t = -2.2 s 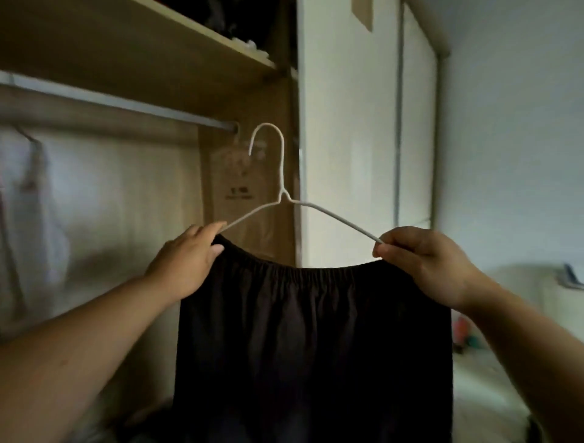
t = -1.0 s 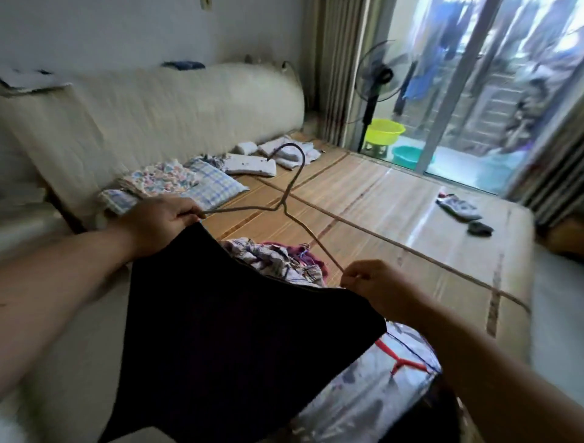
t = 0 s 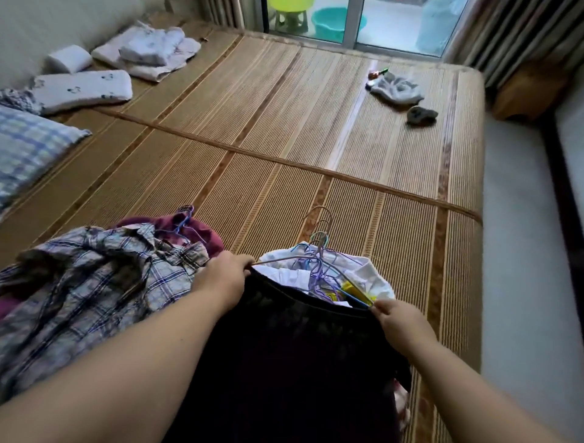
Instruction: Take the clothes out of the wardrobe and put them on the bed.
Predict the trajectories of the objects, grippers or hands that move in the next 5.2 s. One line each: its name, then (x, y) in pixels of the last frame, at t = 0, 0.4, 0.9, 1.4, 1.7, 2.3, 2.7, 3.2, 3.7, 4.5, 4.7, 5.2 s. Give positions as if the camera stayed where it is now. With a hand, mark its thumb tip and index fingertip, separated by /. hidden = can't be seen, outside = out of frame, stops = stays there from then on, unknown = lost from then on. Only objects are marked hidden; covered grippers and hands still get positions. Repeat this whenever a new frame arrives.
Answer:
dark brown skirt on a white hanger: (297, 365) (226, 393) stops
left hand: (247, 267)/(254, 255) (251, 316)/(248, 282) (58, 352)/(61, 291) unknown
right hand: (370, 305)/(366, 303) (335, 324)/(338, 289) (97, 328)/(67, 274) unknown

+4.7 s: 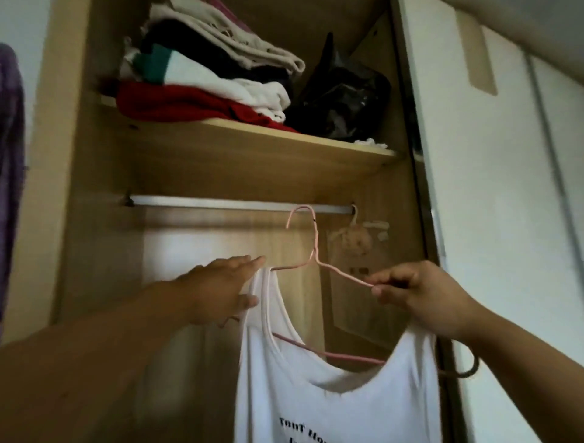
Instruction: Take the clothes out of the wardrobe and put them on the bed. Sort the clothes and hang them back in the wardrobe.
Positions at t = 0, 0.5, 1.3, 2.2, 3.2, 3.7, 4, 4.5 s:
white tank top on a pink hanger: (333, 402) outside outside hidden hidden hidden hidden hidden
left hand: (257, 294)/(263, 252) (522, 440)/outside outside outside unknown
right hand: (369, 289)/(359, 288) outside unknown

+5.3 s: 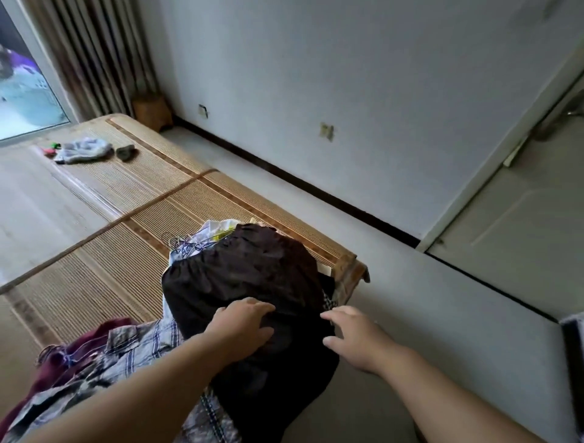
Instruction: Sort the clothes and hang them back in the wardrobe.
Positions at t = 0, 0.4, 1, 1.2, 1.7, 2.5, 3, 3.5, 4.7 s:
dark brown skirt on a white hanger: (265, 306) (265, 306) (265, 306) (265, 306) (245, 285) (291, 205) (399, 132) (424, 97) (292, 78)
left hand: (273, 325)/(276, 300) (250, 268)/(246, 254) (226, 253)/(216, 245) (206, 254)/(189, 247) (202, 266)/(172, 254) (249, 156)/(251, 152) (364, 69)/(364, 67) (378, 58)/(380, 54) (268, 72)/(268, 73)
right hand: (322, 335)/(318, 309) (294, 251)/(287, 240) (259, 223)/(252, 215) (245, 225)/(245, 218) (244, 230)/(240, 220) (324, 125)/(322, 129) (433, 64)/(428, 67) (436, 28)/(433, 29) (259, 39)/(254, 40)

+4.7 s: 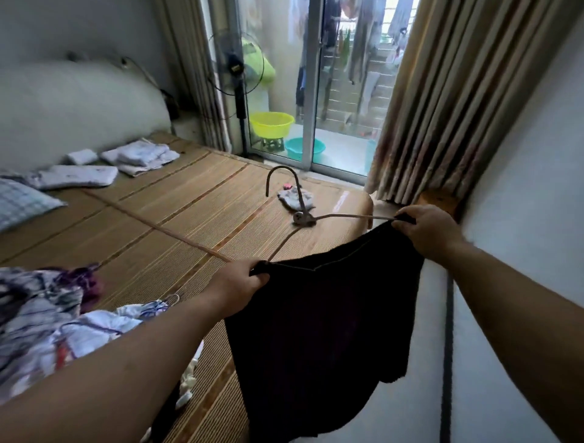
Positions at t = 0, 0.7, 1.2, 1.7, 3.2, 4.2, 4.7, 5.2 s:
dark brown skirt on a white hanger: (324, 333) (242, 224) (229, 219) (226, 233) (133, 272) (133, 272) (133, 272) hidden
red-trimmed printed white garment on a purple hanger: (55, 356) (55, 356) (55, 356) (55, 356) (55, 356) outside outside outside
left hand: (272, 274)/(272, 274) (201, 219)/(202, 220) (188, 235)/(182, 236) (183, 251)/(179, 254) (70, 404)/(63, 392) (41, 380)/(18, 369) outside unknown
right hand: (393, 219)/(393, 214) (272, 173)/(273, 173) (237, 196)/(239, 197) (223, 219)/(224, 221) (129, 345)/(129, 336) (87, 321)/(76, 323) outside outside

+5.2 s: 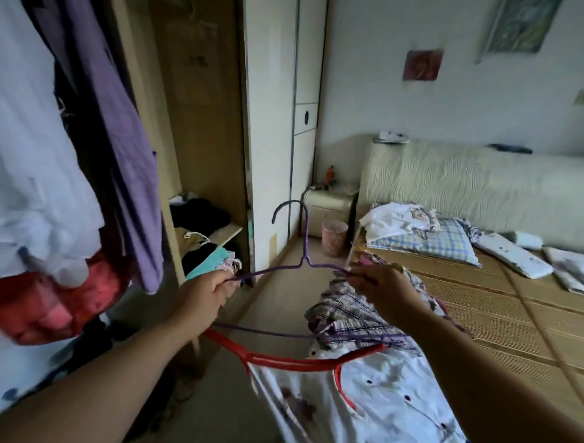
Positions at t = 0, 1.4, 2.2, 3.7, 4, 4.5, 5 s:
red-trimmed printed white garment on a purple hanger: (299, 397) (285, 247) (323, 196) (396, 214) (400, 210) (400, 210) hidden
left hand: (238, 278)/(241, 279) (263, 195)/(270, 195) (324, 171)/(328, 171) (413, 200)/(414, 202) (414, 201)/(421, 203) (395, 191)/(402, 194) (340, 193)/(344, 196)
right hand: (349, 280)/(343, 280) (323, 200)/(321, 202) (358, 181)/(358, 182) (425, 209)/(431, 212) (415, 202)/(424, 204) (388, 200)/(399, 202) (324, 194)/(329, 198)

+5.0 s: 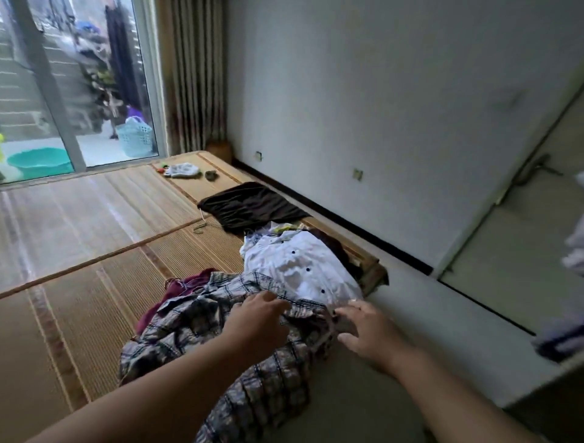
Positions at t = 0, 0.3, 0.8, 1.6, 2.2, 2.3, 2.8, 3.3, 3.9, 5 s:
white button-up jacket on a dark hanger: (299, 267) (299, 267) (299, 267) (299, 267) (299, 267) (295, 264) (306, 232) (335, 186) (397, 146) (252, 288)
left hand: (291, 323)/(296, 300) (336, 291)/(338, 273) (326, 231)/(327, 224) (299, 223)/(291, 220) (291, 254)/(285, 249) (292, 254)/(286, 249) (276, 213)/(266, 210) (300, 173)/(303, 180) (326, 107)/(319, 121) (200, 253)/(203, 259)
right hand: (336, 330)/(333, 304) (366, 300)/(362, 284) (355, 233)/(353, 225) (318, 218)/(311, 215) (294, 231)/(297, 235) (292, 229)/(296, 234) (308, 203)/(311, 203) (336, 152)/(339, 151) (384, 88)/(380, 86) (263, 234)/(269, 233)

